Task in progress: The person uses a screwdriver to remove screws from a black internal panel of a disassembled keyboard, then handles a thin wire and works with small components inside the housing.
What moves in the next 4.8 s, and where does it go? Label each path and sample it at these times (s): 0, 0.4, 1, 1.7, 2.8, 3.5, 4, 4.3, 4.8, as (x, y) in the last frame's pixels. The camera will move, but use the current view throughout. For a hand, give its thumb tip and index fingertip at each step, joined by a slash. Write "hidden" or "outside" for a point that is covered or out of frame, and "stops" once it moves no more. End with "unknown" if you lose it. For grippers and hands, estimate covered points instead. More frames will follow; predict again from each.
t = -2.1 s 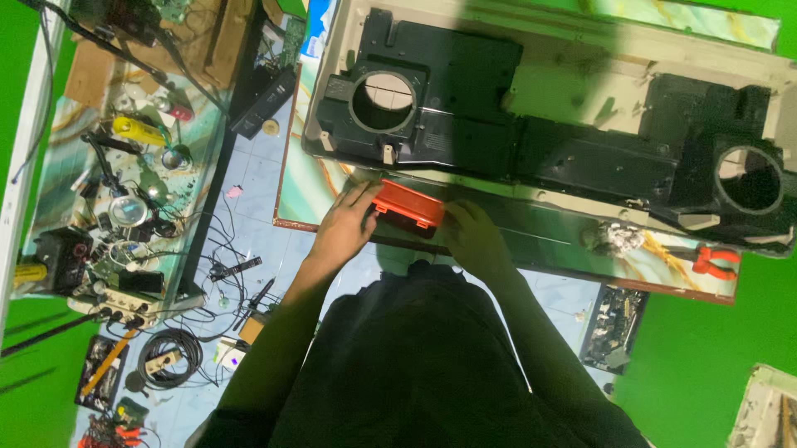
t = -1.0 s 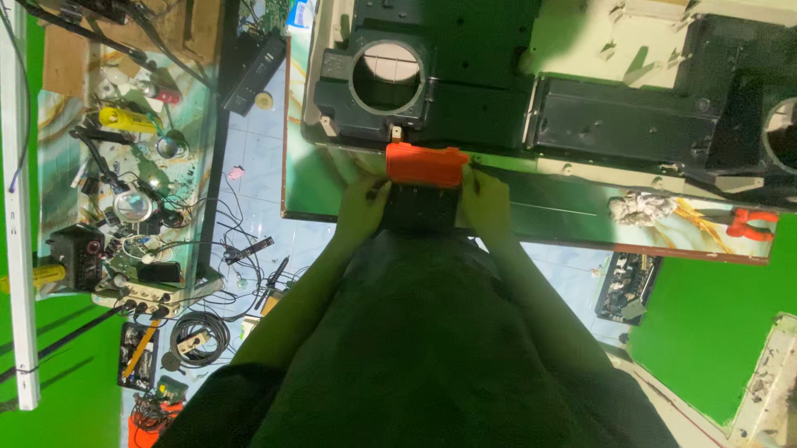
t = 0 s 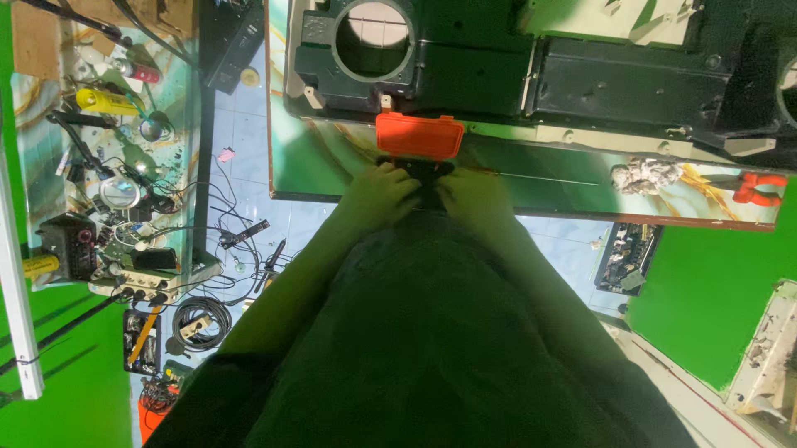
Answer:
left hand: (415, 204)/(415, 186) (418, 206)/(414, 194) (413, 196)/(412, 190) (407, 201)/(406, 193) (417, 186)/(416, 175) (415, 197)/(420, 190) (423, 219)/(430, 207) (463, 223)/(471, 210) (530, 184)/(532, 175)
right hand: (442, 192)/(444, 185) (439, 195)/(443, 196) (433, 194)/(437, 196) (431, 192)/(435, 193) (424, 197)/(420, 175) (432, 198)/(433, 187) (451, 236)/(445, 219) (488, 236)/(490, 214) (575, 208)/(576, 186)

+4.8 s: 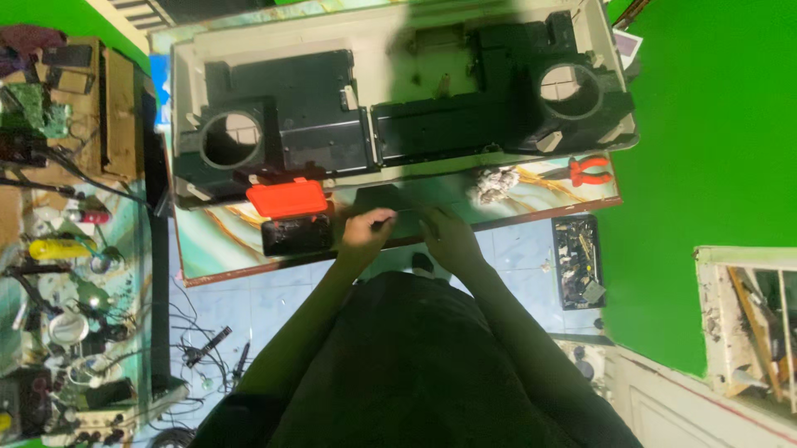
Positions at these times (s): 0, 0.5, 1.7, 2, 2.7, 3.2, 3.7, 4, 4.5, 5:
small black box with orange lid: (293, 217) (293, 217) (293, 217) (293, 217) (293, 217) (293, 217) (293, 217) (293, 217) (325, 201) (330, 209)
long screwdriver with orange handle: (405, 210) (407, 206) (412, 230) (419, 225) (400, 178) (394, 180) (403, 190) (421, 197) (373, 209) (365, 213)
left hand: (393, 220)/(394, 213) (401, 218)/(403, 199) (407, 224)/(403, 209) (376, 215)/(370, 199) (316, 186)/(315, 178) (318, 180)/(323, 172) (319, 192)/(319, 181) (319, 192)/(317, 185) (296, 198)/(295, 195) (300, 219)/(297, 216)
right hand: (423, 226)/(420, 211) (434, 216)/(424, 201) (414, 244)/(410, 223) (418, 231)/(416, 222) (411, 186)/(408, 178) (403, 185)/(400, 186) (405, 189)/(405, 192) (415, 198)/(415, 205) (362, 214)/(370, 204) (363, 219)/(357, 202)

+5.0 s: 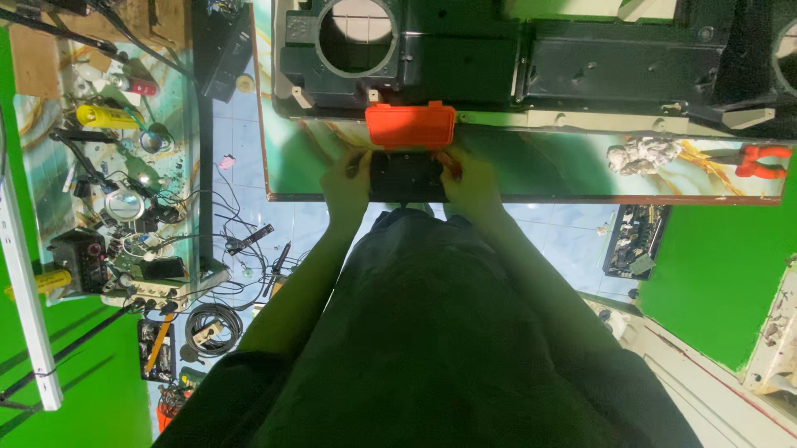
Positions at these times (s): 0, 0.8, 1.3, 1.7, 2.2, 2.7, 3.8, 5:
small black box with orange lid: (408, 152) (541, 153) (588, 156) (594, 134) stops
long screwdriver with orange handle: (447, 163) (569, 171) (615, 170) (649, 151) (686, 151) (566, 126) (508, 78) (507, 86)
left hand: (368, 155)/(364, 149) (479, 153)/(475, 146) (529, 150)/(522, 145) (495, 144)/(487, 140) (439, 162)/(439, 145) (396, 105)/(402, 88) (435, 53)/(433, 48) (435, 58)/(425, 53)
right hand: (444, 171)/(440, 148) (566, 177)/(564, 158) (612, 168)/(616, 150) (646, 158)/(646, 151) (689, 169)/(673, 149) (582, 137)/(587, 116) (514, 97)/(512, 79) (515, 106)/(507, 88)

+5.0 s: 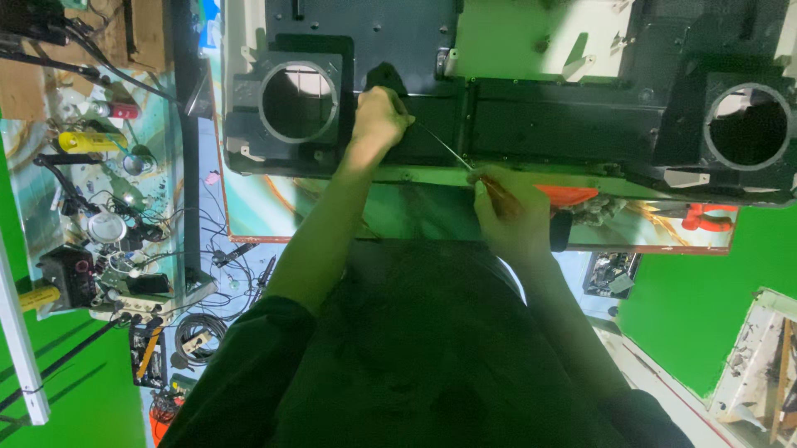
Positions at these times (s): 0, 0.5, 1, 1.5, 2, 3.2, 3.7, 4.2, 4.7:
right hand: (481, 192)/(474, 174) (479, 186)/(476, 172) (475, 189)/(470, 176) (476, 192)/(472, 175) (477, 189)/(471, 173) (476, 177)/(476, 162) stops

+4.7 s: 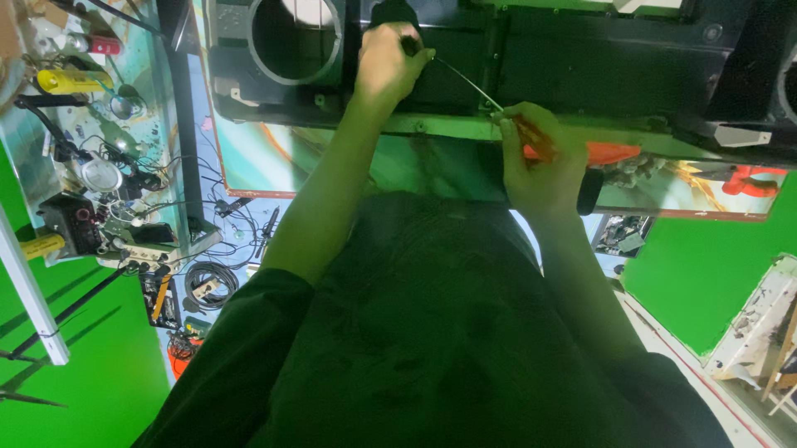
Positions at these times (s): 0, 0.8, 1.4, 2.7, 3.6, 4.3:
long screwdriver with orange handle: (502, 109) (503, 110) (505, 111) (518, 115) stops
left hand: (432, 51)/(419, 53) (433, 47)/(418, 38) (430, 47)/(414, 44) (427, 53)/(421, 45) (407, 57)/(403, 75) (409, 57)/(406, 53)
right hand: (505, 125)/(506, 109) (507, 126)/(509, 112) (508, 125)/(507, 113) (525, 125)/(524, 114) stops

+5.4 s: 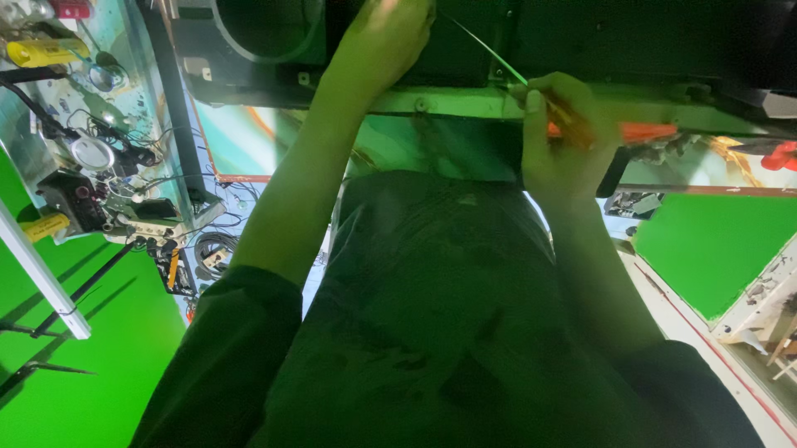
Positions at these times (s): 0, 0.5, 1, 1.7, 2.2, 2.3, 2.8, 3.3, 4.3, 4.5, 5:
long screwdriver with orange handle: (527, 85) (527, 85) (515, 89) (504, 85) (504, 83) (503, 84) (503, 86) (501, 86) (493, 77) (487, 62) (480, 28)
left hand: (423, 21)/(426, 2) (425, 34)/(420, 12) (428, 28)/(420, 1) (425, 25)/(421, 8) (424, 23)/(421, 7) (424, 23)/(422, 9) (426, 21)/(424, 10) (427, 20)/(426, 8) (423, 22)/(420, 9) (422, 23)/(420, 8) (421, 12)/outside
right hand: (537, 95)/(532, 85) (536, 97)/(532, 86) (521, 106)/(521, 92) (507, 101)/(505, 90) (512, 102)/(515, 85) (509, 106)/(510, 91) (506, 103)/(505, 86) (506, 107)/(506, 92) (493, 91)/(502, 78) (488, 78)/(493, 69) (458, 29)/(475, 31)

